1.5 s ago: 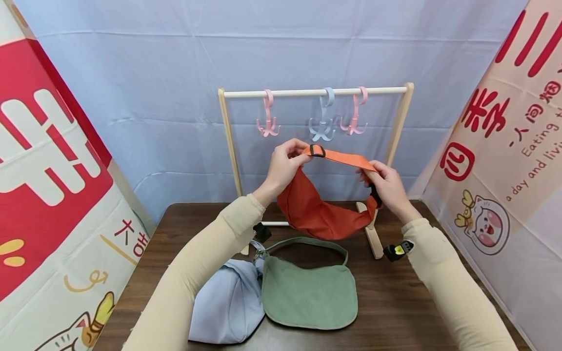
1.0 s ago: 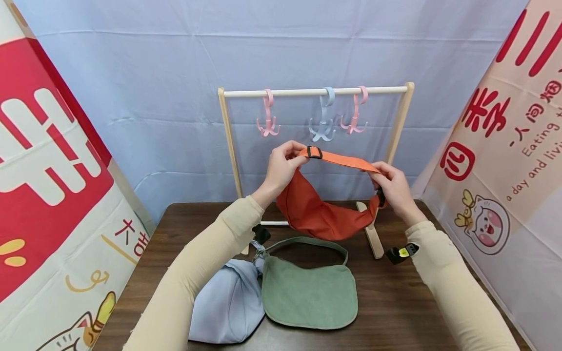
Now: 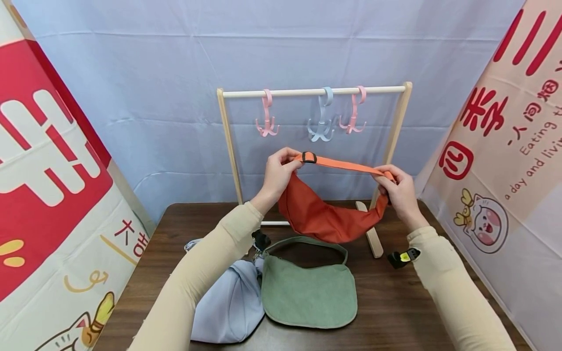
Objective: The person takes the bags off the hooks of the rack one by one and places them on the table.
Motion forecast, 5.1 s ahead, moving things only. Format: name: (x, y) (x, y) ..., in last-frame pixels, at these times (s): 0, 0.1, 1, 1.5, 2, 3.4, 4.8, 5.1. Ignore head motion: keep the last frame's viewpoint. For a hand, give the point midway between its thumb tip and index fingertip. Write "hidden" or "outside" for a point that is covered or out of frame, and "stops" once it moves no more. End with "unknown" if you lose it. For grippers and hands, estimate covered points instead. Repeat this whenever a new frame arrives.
orange waist bag: (332, 219) (332, 219) (333, 222) (334, 223) (335, 222) (341, 223) (352, 236) (353, 241)
left hand: (310, 159) (309, 159) (302, 165) (301, 166) (299, 166) (303, 174) (306, 192) (308, 196)
right hand: (378, 172) (379, 173) (380, 181) (381, 184) (387, 186) (401, 191) (408, 209) (410, 215)

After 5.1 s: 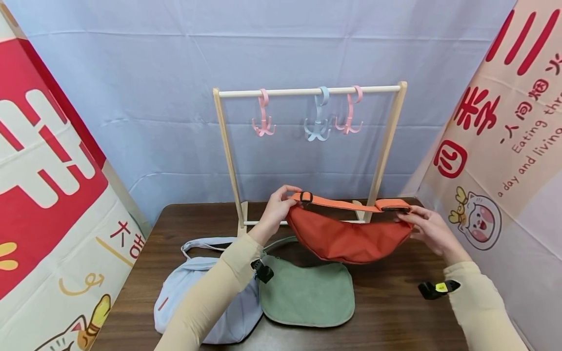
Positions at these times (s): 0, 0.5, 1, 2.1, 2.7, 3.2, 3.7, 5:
orange waist bag: (350, 240) (356, 247) (362, 256) (375, 273) (378, 280) (380, 282) (383, 288) (379, 287)
left hand: (305, 195) (312, 204) (318, 215) (330, 233) (333, 240) (334, 244) (336, 251) (337, 256)
right hand: (406, 213) (415, 219) (422, 224) unknown

